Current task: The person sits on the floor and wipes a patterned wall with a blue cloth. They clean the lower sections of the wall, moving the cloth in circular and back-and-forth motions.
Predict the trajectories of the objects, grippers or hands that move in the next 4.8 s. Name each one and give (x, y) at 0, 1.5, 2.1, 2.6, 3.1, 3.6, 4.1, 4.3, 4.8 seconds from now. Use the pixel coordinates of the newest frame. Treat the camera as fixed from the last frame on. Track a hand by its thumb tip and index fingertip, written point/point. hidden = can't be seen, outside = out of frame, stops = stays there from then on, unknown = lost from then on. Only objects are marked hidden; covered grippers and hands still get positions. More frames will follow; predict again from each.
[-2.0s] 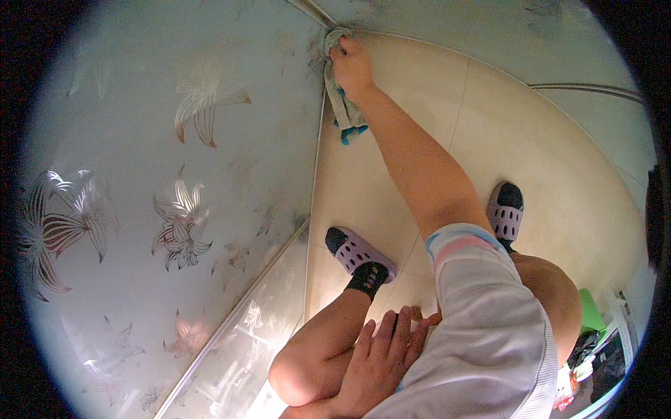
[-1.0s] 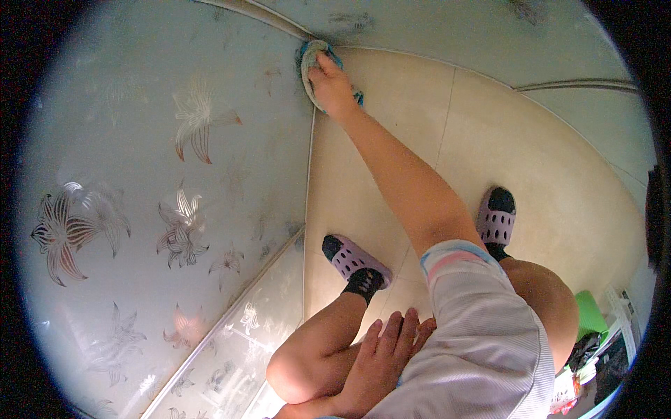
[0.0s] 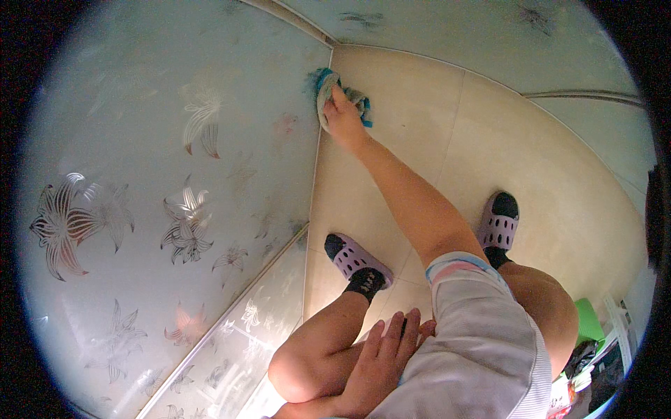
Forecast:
blue and grey cloth: (340, 98) (336, 125) (334, 91) (333, 91) (332, 87) (339, 85) (243, 2) (279, 17) (322, 50)
left hand: (395, 358)/(419, 325) (372, 360)/(396, 331) (374, 353)/(394, 327) (376, 348)/(397, 324) (374, 350)/(393, 323) (382, 355)/(398, 330) (387, 346)/(401, 326) (402, 351)/(412, 329) (413, 359)/(431, 333)
right hand: (326, 100)/(331, 80) (334, 71)/(335, 66) (322, 40)/(327, 41) (325, 43)/(330, 43) (321, 41)/(327, 44) (328, 42)/(335, 45) (231, 1)/outside (279, 12)/outside (329, 34)/(335, 29)

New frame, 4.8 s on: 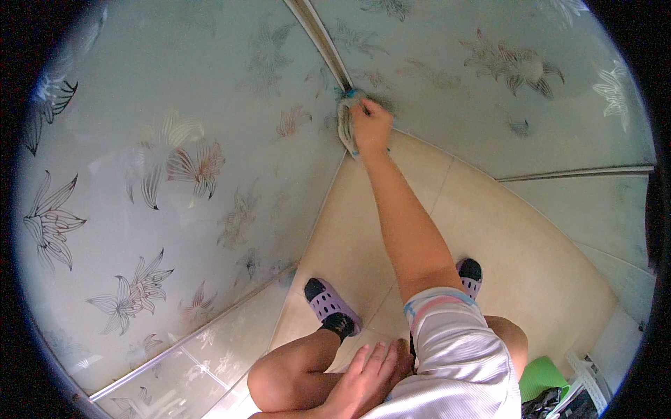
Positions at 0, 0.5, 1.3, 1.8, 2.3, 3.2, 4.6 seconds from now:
blue and grey cloth: (349, 119) (319, 70) (330, 82) (364, 154) (317, 238) (495, 271) outside
left hand: (388, 380)/(405, 357) (381, 367)/(396, 344) (379, 380)/(398, 358) (372, 380)/(393, 352) (368, 387)/(381, 359) (462, 279)/(461, 278) unknown
right hand: (359, 108)/(363, 104) (315, 85)/(323, 73) (298, 96)/(304, 88) (339, 164)/(342, 159) (302, 255)/(305, 249) (498, 326)/(511, 287) (443, 302)/(456, 275)

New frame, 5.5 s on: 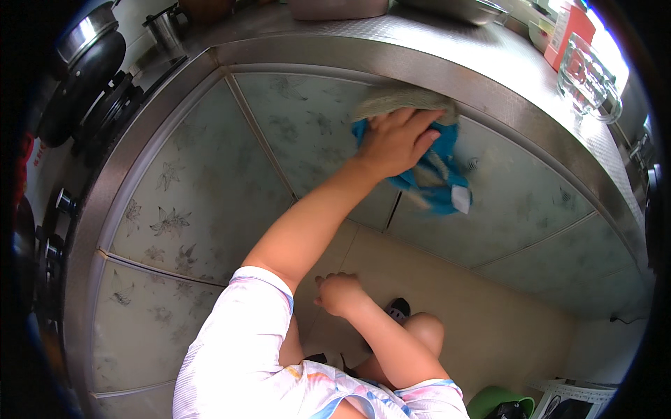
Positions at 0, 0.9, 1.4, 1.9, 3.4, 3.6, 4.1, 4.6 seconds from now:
blue and grey cloth: (425, 149) (351, 147) (367, 154) (286, 153) (342, 171) (298, 168) (305, 208) (302, 156)
left hand: (430, 133)/(426, 109) (386, 117)/(342, 110) (375, 157)/(371, 141) (301, 128)/(276, 130) (334, 158)/(310, 157) (296, 151)/(280, 152) (315, 201)/(317, 202) (312, 158)/(297, 149)
right hand: (318, 301)/(324, 285) (343, 317)/(347, 296) (327, 328)/(329, 306) (329, 335)/(330, 313) (326, 343)/(322, 325) (329, 344)/(321, 323) (339, 345)/(333, 325) (328, 334)/(319, 317)

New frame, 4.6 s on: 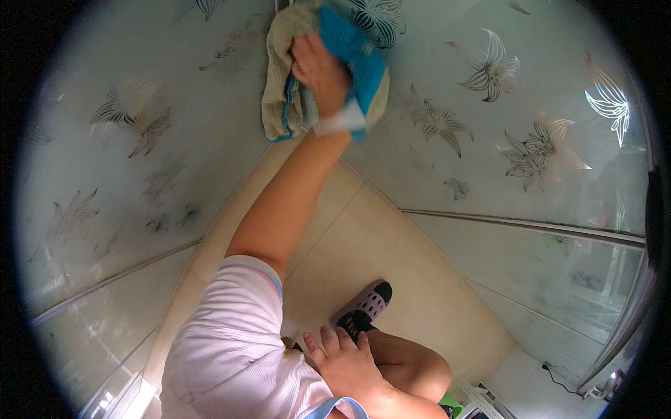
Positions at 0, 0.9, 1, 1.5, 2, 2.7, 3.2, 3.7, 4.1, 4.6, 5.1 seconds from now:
blue and grey cloth: (330, 69) (332, 152) (326, 151) (359, 173) (404, 208) (324, 151) (382, 212) (375, 217) (353, 225) (357, 230) (348, 218)
left hand: (344, 77)/(327, 57) (338, 144)/(321, 137) (337, 143)/(320, 137) (379, 179)/(362, 168) (415, 208)/(428, 199) (321, 131)/(319, 127) (402, 216)/(406, 218) (386, 231)/(380, 229) (343, 222)/(331, 215) (349, 226)/(350, 218) (344, 198)/(347, 189)
right hand: (322, 361)/(311, 333) (319, 367)/(317, 338) (320, 368)/(316, 339) (315, 361)/(310, 334) (310, 366)/(310, 343) (338, 378)/(332, 349) (332, 378)/(323, 350) (309, 372)/(307, 342) (308, 382)/(303, 348) (323, 397)/(312, 364) (326, 402)/(320, 371)

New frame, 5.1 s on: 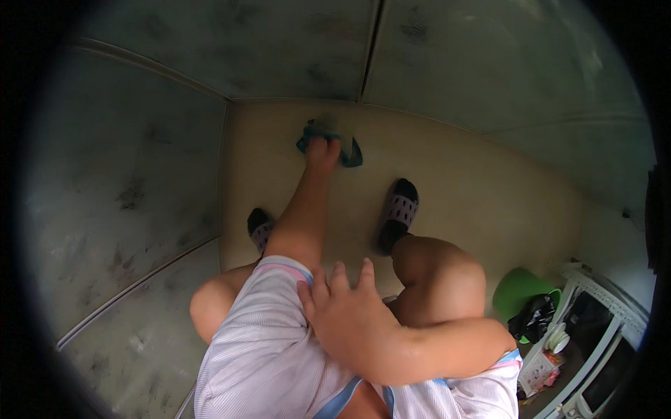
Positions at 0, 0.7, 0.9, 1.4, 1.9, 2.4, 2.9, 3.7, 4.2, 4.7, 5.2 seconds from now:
blue and grey cloth: (331, 142) (318, 126) (338, 126) (323, 122) (320, 119) (338, 122) (334, 120) (331, 119) (307, 117) (302, 110) (283, 108)
left hand: (314, 127)/(315, 120) (330, 105)/(334, 107) (356, 110)/(358, 113) (343, 106)/(345, 106) (338, 105)/(341, 104) (320, 107)/(323, 106) (357, 109)/(360, 110) (308, 102)/(312, 97) (269, 103)/(272, 99) (312, 102)/(318, 100) (264, 110)/(255, 108)
right hand: (330, 320)/(307, 282) (322, 318)/(304, 283) (318, 316)/(302, 281) (321, 311)/(305, 276) (325, 309)/(311, 275) (309, 306)/(293, 273) (316, 303)/(300, 270) (323, 297)/(305, 263) (304, 297)/(295, 263) (294, 295)/(280, 263) (309, 292)/(294, 256)

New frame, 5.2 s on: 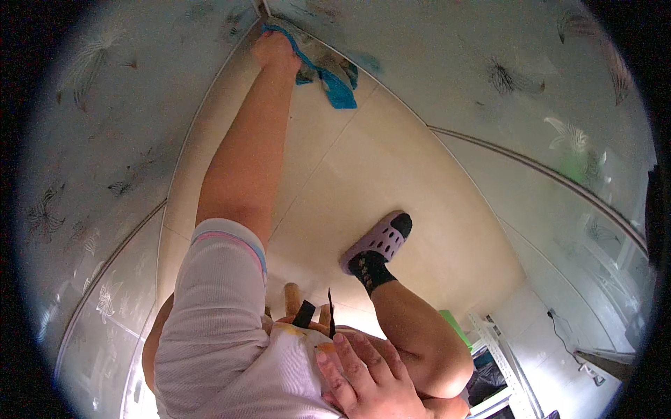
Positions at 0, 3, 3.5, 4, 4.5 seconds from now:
blue and grey cloth: (319, 65) (427, 139) (442, 139) (388, 130) (429, 150)
left hand: (294, 55)/(282, 44) (480, 169)/(470, 162) (499, 181)/(495, 166) (421, 144)/(418, 138) (463, 170)/(450, 164)
right hand: (339, 391)/(326, 352) (374, 406)/(364, 370) (371, 405)/(359, 370) (368, 304)/(373, 287) (354, 358)/(353, 328)

